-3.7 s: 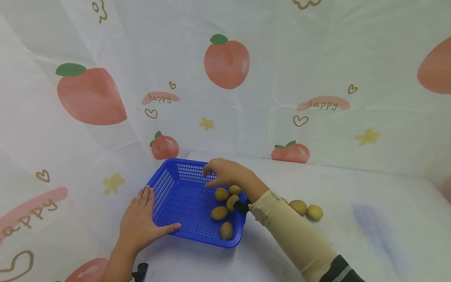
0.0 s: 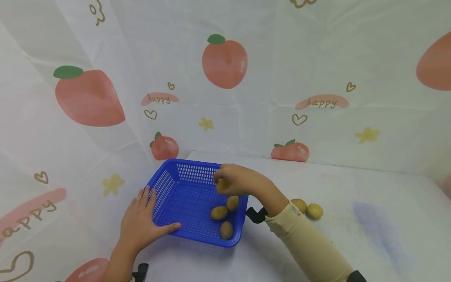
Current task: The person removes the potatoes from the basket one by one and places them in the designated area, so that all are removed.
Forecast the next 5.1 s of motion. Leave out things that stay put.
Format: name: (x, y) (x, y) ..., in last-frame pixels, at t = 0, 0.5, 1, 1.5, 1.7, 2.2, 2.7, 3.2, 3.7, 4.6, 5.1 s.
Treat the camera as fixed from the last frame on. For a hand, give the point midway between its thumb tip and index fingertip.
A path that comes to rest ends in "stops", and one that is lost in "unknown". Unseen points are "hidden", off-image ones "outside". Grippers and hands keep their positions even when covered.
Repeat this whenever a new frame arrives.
round yellow potato: (223, 186) (235, 188) (243, 188) (261, 192) (270, 194) (286, 194) (300, 193) (318, 195) (330, 204) (333, 210) (333, 211)
right hand: (216, 190) (228, 194) (238, 193) (258, 197) (266, 199) (283, 199) (297, 197) (315, 198) (326, 206) (330, 212) (331, 212)

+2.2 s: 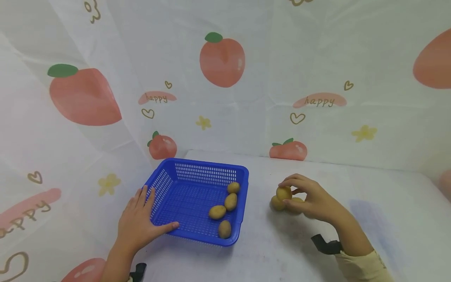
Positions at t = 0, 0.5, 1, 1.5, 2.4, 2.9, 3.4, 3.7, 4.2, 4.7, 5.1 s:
round yellow potato: (284, 193) (298, 192) (316, 194) (328, 203) (330, 209) stops
right hand: (281, 199) (295, 196) (313, 197) (324, 205) (328, 211) (329, 211) (329, 209) (329, 208) (329, 208) (321, 200) (298, 192)

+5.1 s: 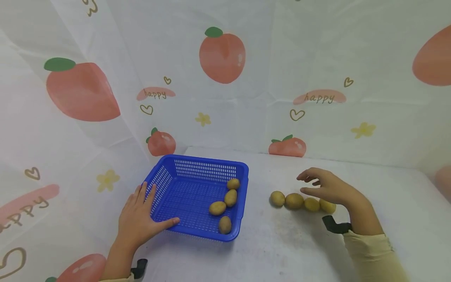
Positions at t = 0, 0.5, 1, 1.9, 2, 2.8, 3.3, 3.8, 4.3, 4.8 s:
right hand: (298, 188) (265, 180) (230, 172) (194, 197) (196, 200) (209, 210) (212, 215) (213, 215) (210, 213) (205, 206)

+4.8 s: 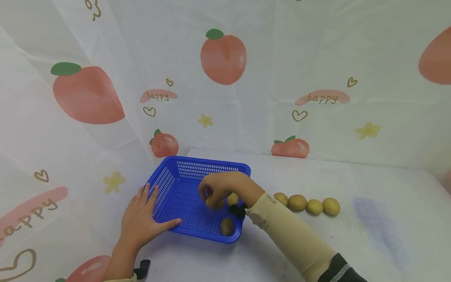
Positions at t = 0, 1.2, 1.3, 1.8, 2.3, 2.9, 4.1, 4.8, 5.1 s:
oval yellow potato: (216, 204) (233, 188) (237, 188) (260, 196) (266, 204) (272, 209) (281, 222) (276, 223) (277, 223)
right hand: (206, 207) (229, 191) (235, 191) (255, 198) (263, 204) (269, 210) (277, 223) stops

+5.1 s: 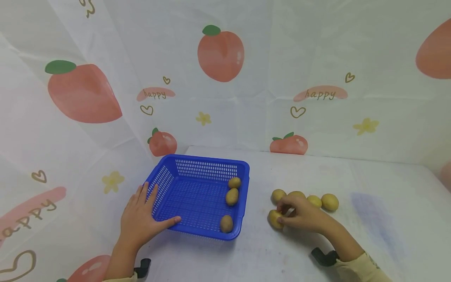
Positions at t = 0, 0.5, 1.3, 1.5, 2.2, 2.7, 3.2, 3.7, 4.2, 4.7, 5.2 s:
right hand: (277, 220) (276, 216) (269, 211) (266, 210) (257, 209) (249, 205) (228, 207) (210, 209) (199, 213) (205, 222) (217, 230)

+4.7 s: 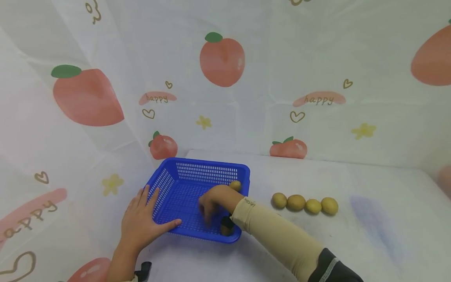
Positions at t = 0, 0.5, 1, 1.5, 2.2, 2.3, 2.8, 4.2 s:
brownish potato: (226, 228) (227, 228) (226, 228) (211, 221) (224, 200) (228, 200) (244, 185) (289, 215)
right hand: (205, 225) (217, 233) (221, 232) (205, 226) (218, 204) (222, 205) (241, 190) (285, 220)

